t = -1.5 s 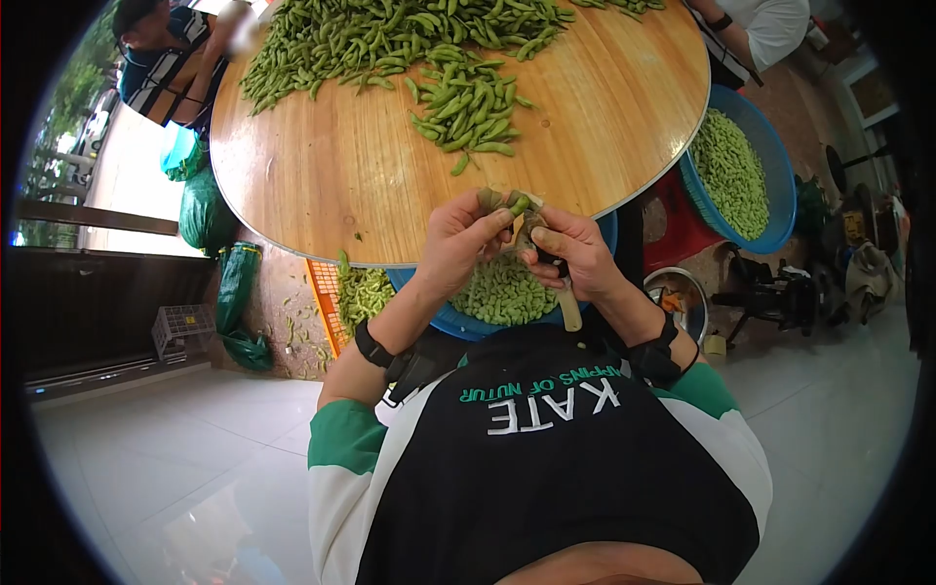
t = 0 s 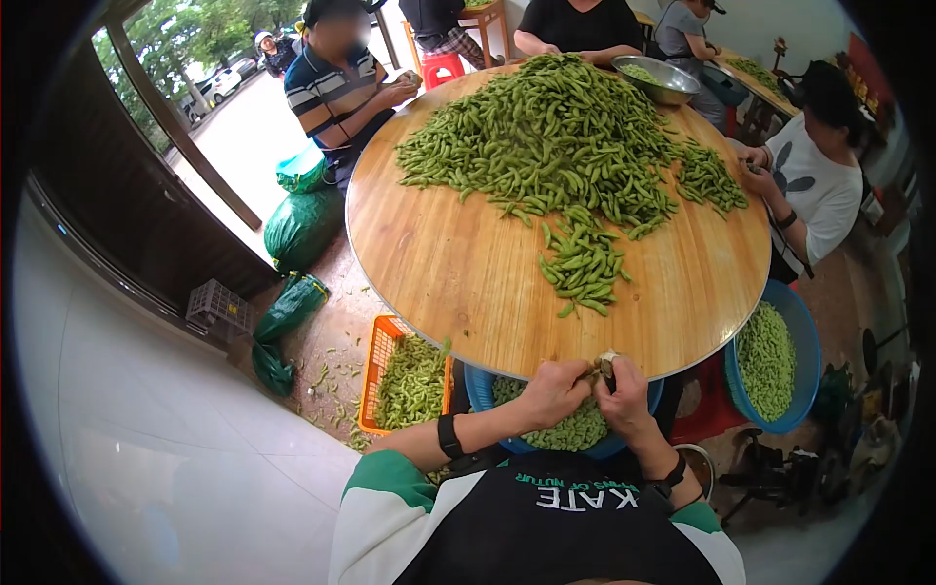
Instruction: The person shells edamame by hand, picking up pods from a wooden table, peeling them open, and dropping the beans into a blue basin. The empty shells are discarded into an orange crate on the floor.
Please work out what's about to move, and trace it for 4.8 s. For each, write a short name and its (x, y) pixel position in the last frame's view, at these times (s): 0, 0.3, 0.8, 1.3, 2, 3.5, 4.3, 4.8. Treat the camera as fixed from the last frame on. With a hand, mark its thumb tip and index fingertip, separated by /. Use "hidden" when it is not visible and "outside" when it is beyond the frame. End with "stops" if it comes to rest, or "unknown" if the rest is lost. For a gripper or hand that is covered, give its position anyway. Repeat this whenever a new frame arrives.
small knife with cream handle: (607, 374) (602, 377) (611, 378) (603, 393) (601, 406) (615, 418) (605, 370) (612, 378)
green edamame pod: hidden hidden hidden hidden (550, 298) (590, 344) (588, 362) (593, 375)
left hand: (590, 378)/(581, 378) (581, 374)/(580, 371) (588, 390)/(590, 379) (530, 312)/(535, 303) (546, 297)/(544, 308) (587, 351)/(578, 342) (585, 370)/(577, 368) (571, 387)/(580, 378)
right hand: (600, 377)/(605, 364) (598, 379)/(604, 366) (604, 383)/(610, 366) (587, 395)/(591, 387) (595, 350)/(582, 336) (607, 356)/(593, 348) (594, 372)/(600, 349) (605, 381)/(608, 369)

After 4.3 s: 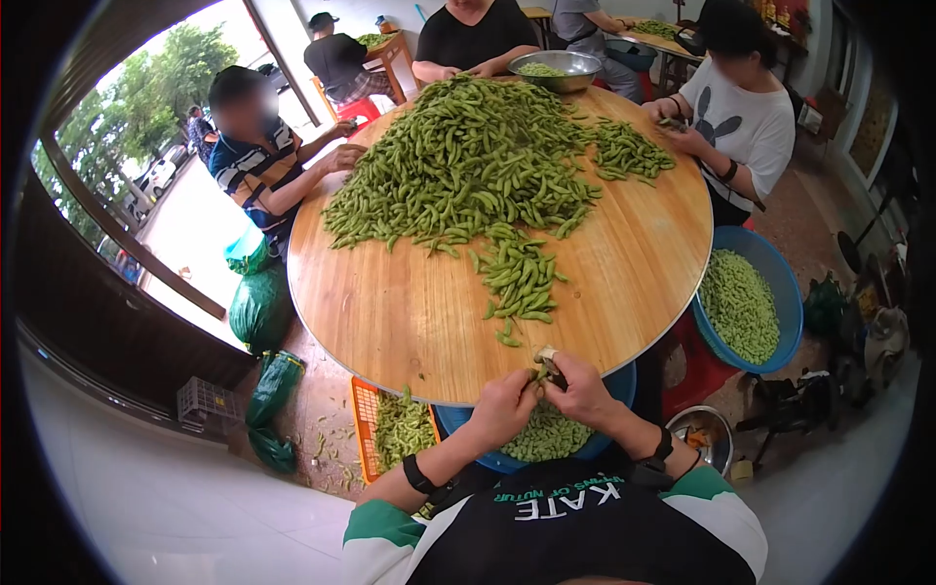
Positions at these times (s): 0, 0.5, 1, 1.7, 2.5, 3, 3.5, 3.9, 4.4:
small knife with cream handle: (556, 377) (564, 384) (564, 391) (582, 394) (565, 423) (574, 430) (573, 426) (566, 378) (566, 394)
green edamame pod: (538, 374) (545, 386) (545, 395) (427, 342) stops
green edamame pod: (507, 339) (507, 339) (507, 339) (516, 349) (526, 362) (535, 376) (539, 361) (541, 373) (495, 414)
left hand: (536, 383)/(529, 383) (530, 402)/(536, 391) (544, 408)/(541, 395) (513, 349)/(507, 341) (520, 373)/(519, 374) (521, 382)/(523, 381) (530, 375)/(529, 372) (537, 379)/(527, 388) (493, 438)/(496, 431)
right hand: (546, 383)/(545, 360) (559, 389)/(557, 376) (556, 394)/(555, 380) (560, 391)/(551, 375) (543, 377)/(525, 373) (553, 383)/(532, 382) (556, 374)/(539, 372) (552, 377)/(552, 351) (557, 393)/(555, 381)

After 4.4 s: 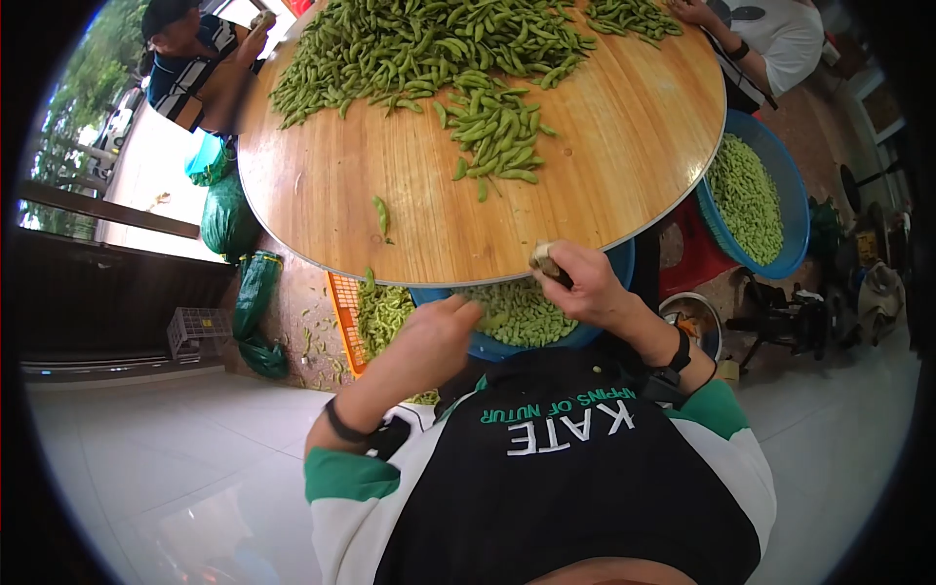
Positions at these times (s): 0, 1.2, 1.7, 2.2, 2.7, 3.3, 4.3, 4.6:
small knife with cream handle: (559, 275) (559, 314) (561, 313) (567, 315) (583, 292) (582, 290) (566, 307) (563, 309)
green edamame pod: (516, 175) (510, 227) (517, 232) (512, 249) hidden hidden hidden hidden
small green edamame pod: (481, 189) (481, 189) (481, 189) (481, 189) (479, 190) hidden (394, 186) (394, 186)
green edamame pod: hidden (518, 175) (518, 175) (518, 175) (518, 175) (518, 175) (521, 216) (523, 219)
left hand: (470, 330)/(473, 322) (501, 234)/(499, 229) (507, 237)/(503, 230) (496, 243)/(496, 236) (460, 206)/(473, 197) (451, 188)/(450, 173) (510, 229)/(512, 223) (509, 227)/(506, 221)
right hand: (547, 273)/(545, 258) (530, 252)/(515, 259) (536, 248)/(521, 248) (529, 270)/(507, 247) (555, 227)/(540, 213) (547, 232)/(534, 219) (542, 237)/(517, 229) (540, 235)/(517, 222)

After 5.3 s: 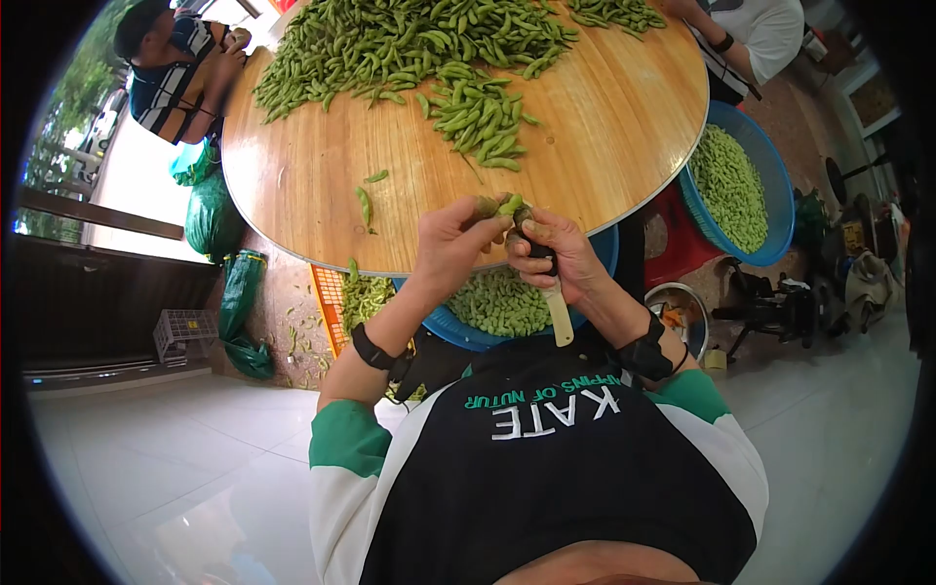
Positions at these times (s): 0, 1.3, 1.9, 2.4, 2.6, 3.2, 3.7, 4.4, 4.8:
small knife with cream handle: (554, 301) (553, 239) (571, 304) (567, 306) (565, 309) (557, 305) (560, 295) (571, 298) (576, 293)
green edamame pod: (510, 206) (527, 230) (526, 227) (522, 229) (522, 235) (526, 236) (525, 237) (524, 249) (470, 242)
left hand: (504, 222)/(499, 213) (521, 236)/(521, 234) (518, 229)/(512, 219) (512, 232)/(514, 220) (516, 236)/(518, 224) (512, 235)/(518, 234) (521, 243)/(516, 232) (522, 259)/(511, 250) (484, 254)/(477, 248)
right hand: (531, 220)/(510, 216) (537, 251)/(542, 222) (537, 249)/(524, 237) (533, 249)/(521, 247) (531, 254)/(518, 250) (524, 259)/(510, 232) (537, 244)/(533, 232) (535, 249)/(532, 251) (533, 272)/(532, 271)

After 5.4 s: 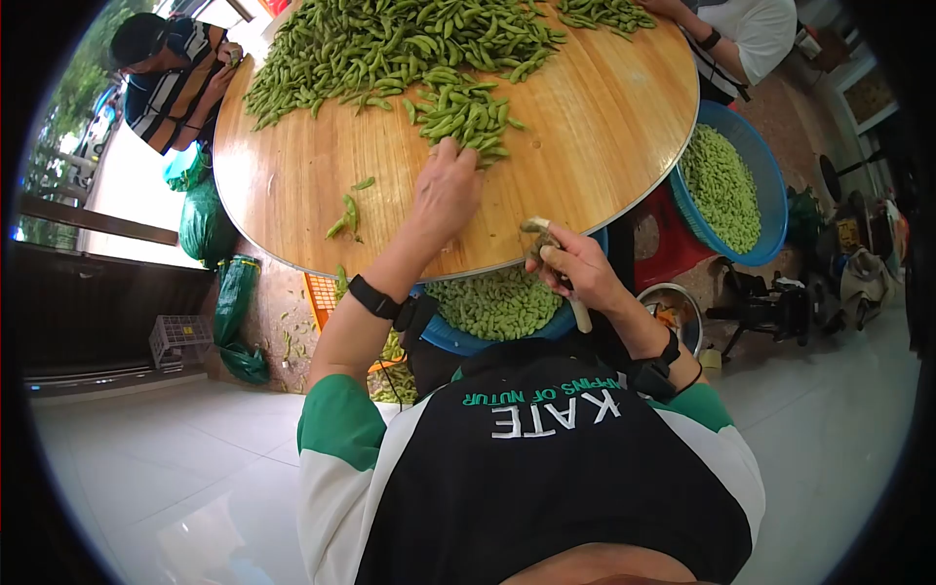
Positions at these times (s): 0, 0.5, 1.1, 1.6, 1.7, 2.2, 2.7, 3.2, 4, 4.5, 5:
small knife with cream handle: (575, 300) (554, 290) (547, 289) (553, 302) (553, 306) (548, 304) (532, 234) (519, 246) (524, 265) (548, 269) (549, 276)
green edamame pod: (483, 161) (509, 199) (503, 207) (503, 212) (504, 213) (501, 209) (501, 221) (495, 243) hidden hidden hidden
left hand: (470, 174)/(471, 164) (498, 207)/(501, 207) (489, 209)/(494, 207) (502, 220)/(499, 215) (495, 226)/(491, 215) (488, 208)/(496, 215) (494, 239)/(495, 235) (491, 257)/(486, 255) (354, 216)/(358, 205) (376, 188)/(377, 171) (463, 189)/(452, 176)
right hand: (543, 251)/(524, 237) (530, 220)/(508, 194) (521, 227)/(500, 206) (530, 223)/(505, 204) (529, 223)/(503, 203) (528, 226)/(506, 212) (506, 233)/(513, 204) (509, 245)/(508, 220) (504, 276)/(502, 261) (519, 225)/(504, 212) (522, 212)/(504, 192)

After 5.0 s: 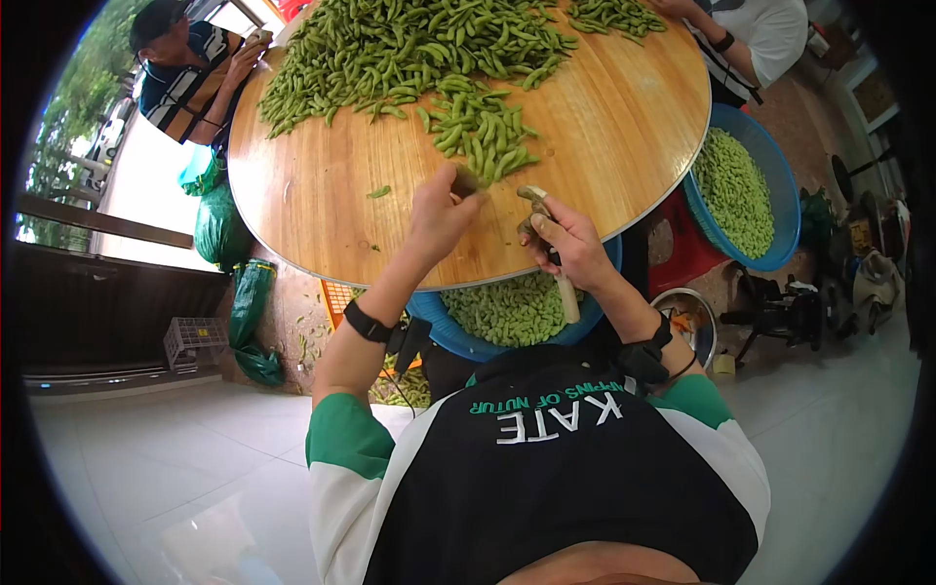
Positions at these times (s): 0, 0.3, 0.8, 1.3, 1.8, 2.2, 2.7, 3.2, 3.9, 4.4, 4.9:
small knife with cream handle: (563, 285) (558, 302) (555, 316) (567, 327) (565, 323) (547, 264) (530, 296) (549, 286) (570, 308) (558, 320) (558, 326)
green edamame pod: (481, 178) (508, 216) (507, 226) (514, 237) (516, 242) (520, 259) (514, 291) (512, 289) (387, 141) stops
green edamame pod: hidden (459, 179) (459, 179) (459, 179) (459, 179) (459, 179) (459, 179) (459, 179) (485, 190) (514, 226) (519, 229)
left hand: (478, 198)/(467, 185) (495, 237)/(491, 220) (499, 240)/(497, 231) (503, 250)/(499, 251) (501, 250)/(506, 257) (515, 274)/(506, 277) (507, 298)/(509, 294) (509, 307)/(505, 294) (483, 203)/(479, 202) (505, 243)/(503, 240) (509, 247)/(503, 242)
right hand: (536, 221)/(519, 202) (532, 234)/(505, 214) (526, 253)/(502, 226) (537, 252)/(508, 232) (535, 258)/(514, 243) (532, 265)/(527, 235) (529, 300)/(530, 286) (536, 291)/(537, 279) (547, 244)/(526, 229) (533, 250)/(510, 242) (536, 251)/(512, 231)

